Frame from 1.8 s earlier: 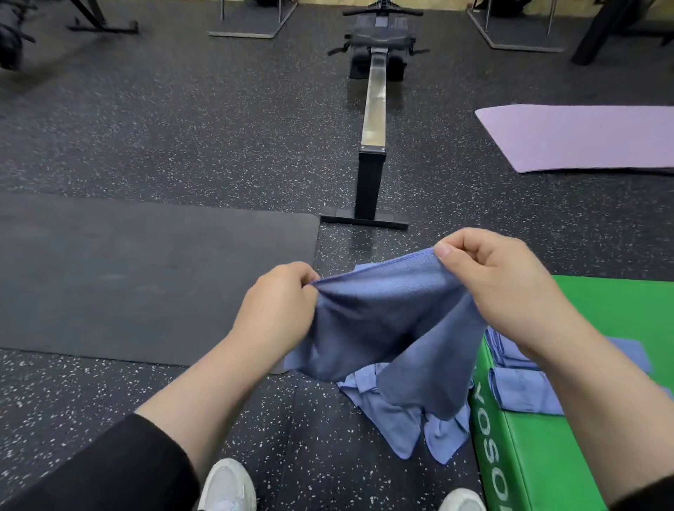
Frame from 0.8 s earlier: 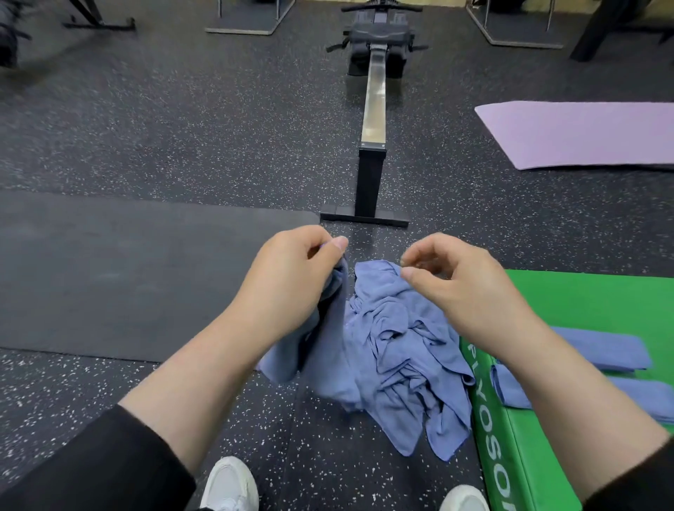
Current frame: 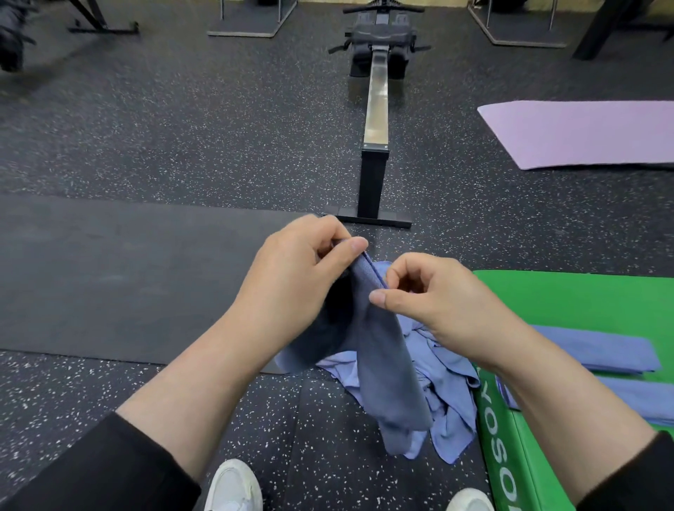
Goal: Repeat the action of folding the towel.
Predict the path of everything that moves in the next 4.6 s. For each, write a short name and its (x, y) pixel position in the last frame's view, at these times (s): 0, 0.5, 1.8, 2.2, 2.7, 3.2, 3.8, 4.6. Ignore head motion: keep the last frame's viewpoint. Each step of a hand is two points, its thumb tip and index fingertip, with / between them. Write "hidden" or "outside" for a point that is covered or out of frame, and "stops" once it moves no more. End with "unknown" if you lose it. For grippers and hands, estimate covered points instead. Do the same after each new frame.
blue towel: (369, 342) (349, 306) (355, 347) (367, 330) (349, 317) (361, 351) (371, 337) (368, 324)
left hand: (358, 240)/(348, 260) (325, 226)/(311, 244) (376, 267)/(374, 277) (360, 259)/(366, 227) (326, 252)/(312, 269) (349, 252)/(369, 238) (347, 292)/(368, 277) (368, 268)/(363, 301)
right hand: (370, 297)/(390, 297) (403, 272)/(402, 281) (381, 277)/(386, 276) (391, 280)/(395, 279) (396, 266)/(406, 283) (358, 290)/(356, 269) (384, 270)/(382, 278) (391, 273)/(388, 259)

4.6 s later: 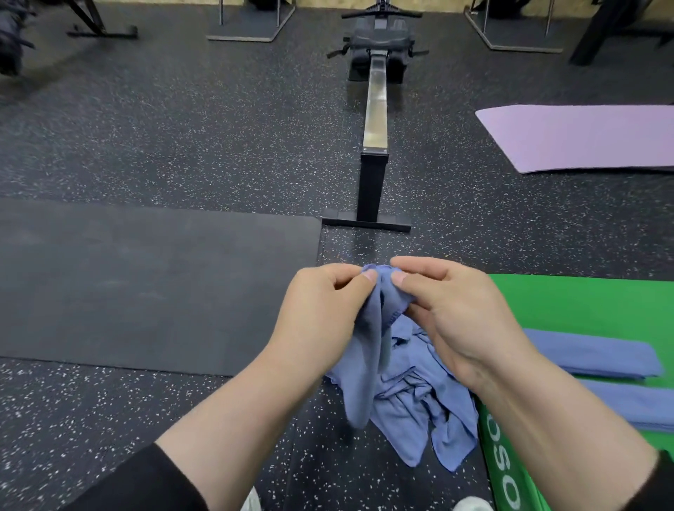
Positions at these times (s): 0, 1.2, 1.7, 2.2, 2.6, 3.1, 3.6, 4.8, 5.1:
blue towel: (371, 332) (386, 340) (367, 371) (404, 358) (394, 368) (380, 356) (356, 361) (390, 345) (379, 343)
left hand: (371, 275)/(365, 309) (392, 320)/(401, 290) (382, 331)/(387, 321) (289, 325)/(291, 338) (245, 317)/(241, 337) (212, 275)/(224, 292) (270, 245)/(277, 260) (265, 296)/(245, 326) (255, 268)/(267, 292)
right hand: (393, 280)/(390, 265) (406, 293)/(378, 268) (441, 295)/(433, 306) (510, 275)/(480, 276) (538, 289)/(514, 291) (549, 294)/(535, 304) (534, 334)/(516, 338) (515, 266)/(496, 284) (503, 275)/(491, 296)

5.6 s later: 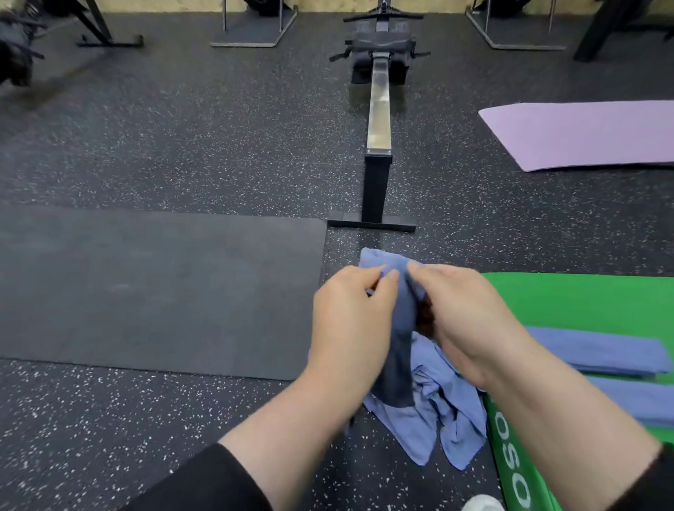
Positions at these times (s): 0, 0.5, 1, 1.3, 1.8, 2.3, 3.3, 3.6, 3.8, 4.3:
blue towel: (398, 321) (406, 289) (397, 336) (384, 331) (382, 326) (379, 294) (404, 286) (402, 318) (395, 338) (409, 339)
left hand: (387, 272)/(371, 311) (415, 304)/(424, 330) (372, 302)/(353, 299) (363, 284)/(348, 293) (358, 283)/(361, 278) (385, 275)/(363, 234) (377, 279)/(381, 225) (408, 304)/(404, 276) (418, 315)/(412, 300) (405, 392)/(401, 362)
right hand: (407, 268)/(401, 298) (406, 269)/(406, 285) (428, 291)/(404, 294) (426, 291)/(430, 309) (408, 294)/(421, 313) (387, 294)/(368, 288) (396, 291)/(395, 267) (423, 273)/(401, 262) (411, 284)/(408, 272) (451, 244)/(448, 237)

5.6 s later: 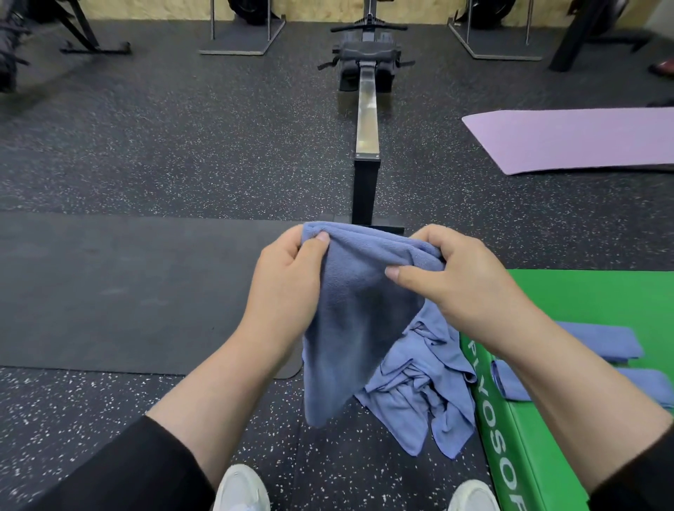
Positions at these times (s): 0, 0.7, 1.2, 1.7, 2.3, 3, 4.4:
blue towel: (356, 311) (380, 328) (357, 347) (376, 330) (363, 327) (370, 341) (422, 320)
left hand: (320, 236)/(343, 244) (386, 287)/(379, 268) (383, 277)/(375, 274) (377, 281)/(368, 278) (358, 289)/(348, 297) (359, 279)/(367, 239) (403, 439)/(393, 411)
right hand: (389, 269)/(406, 267) (383, 282)/(384, 280) (384, 277)/(368, 275) (381, 280)/(368, 276) (387, 311)/(386, 300) (370, 269)/(395, 305) (542, 240)/(528, 234)

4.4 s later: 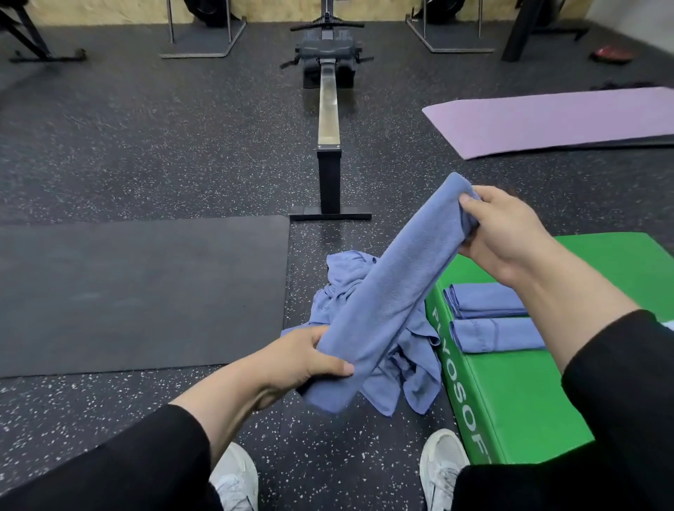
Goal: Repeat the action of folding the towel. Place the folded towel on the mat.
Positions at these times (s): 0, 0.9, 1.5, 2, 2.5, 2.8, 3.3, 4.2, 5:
blue towel: (390, 295) (491, 298) (496, 349) (560, 339) stops
blue towel: hidden hidden hidden (369, 316) (369, 316) (369, 317) (397, 273) (362, 296) (352, 290)
left hand: (355, 373)/(350, 357) (448, 284)/(450, 296) (490, 325)/(481, 307) (403, 320)/(399, 313) (327, 311)/(324, 307) (334, 304)/(329, 302) (344, 222)/(337, 211) (328, 222)/(328, 221) (319, 233)/(316, 205)
right hand: (460, 198)/(448, 194) (614, 277)/(615, 280) (566, 317)/(579, 318) (429, 294)/(428, 287) (379, 322)/(364, 311) (368, 288)/(368, 295) (368, 199)/(364, 200) (326, 229)/(327, 231) (335, 231)/(325, 228)

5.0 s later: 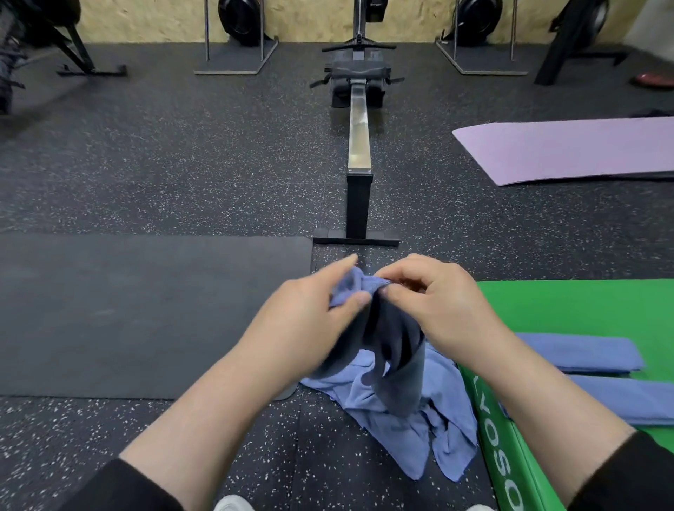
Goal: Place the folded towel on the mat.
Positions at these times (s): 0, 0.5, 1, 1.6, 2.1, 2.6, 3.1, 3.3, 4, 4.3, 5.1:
blue towel: (384, 337) (354, 359) (377, 350) (385, 346) (363, 350) (381, 358) (376, 321) (377, 349) (369, 334) (370, 348) (381, 339)
left hand: (364, 293)/(359, 255) (326, 262)/(301, 291) (361, 291)/(343, 313) (378, 295)/(376, 286) (345, 273)/(337, 278) (365, 271)/(353, 288) (369, 288)/(364, 250) (379, 293)/(368, 301) (325, 281)/(338, 260) (349, 278)/(355, 244) (384, 291)/(386, 313)
right hand: (381, 288)/(372, 287) (395, 296)/(397, 301) (374, 291)/(372, 292) (380, 286)/(367, 292) (413, 281)/(400, 292) (392, 287)/(392, 299) (393, 279)/(391, 301) (384, 286)/(378, 304) (402, 280)/(415, 309) (387, 279)/(401, 311) (381, 282)/(372, 312)

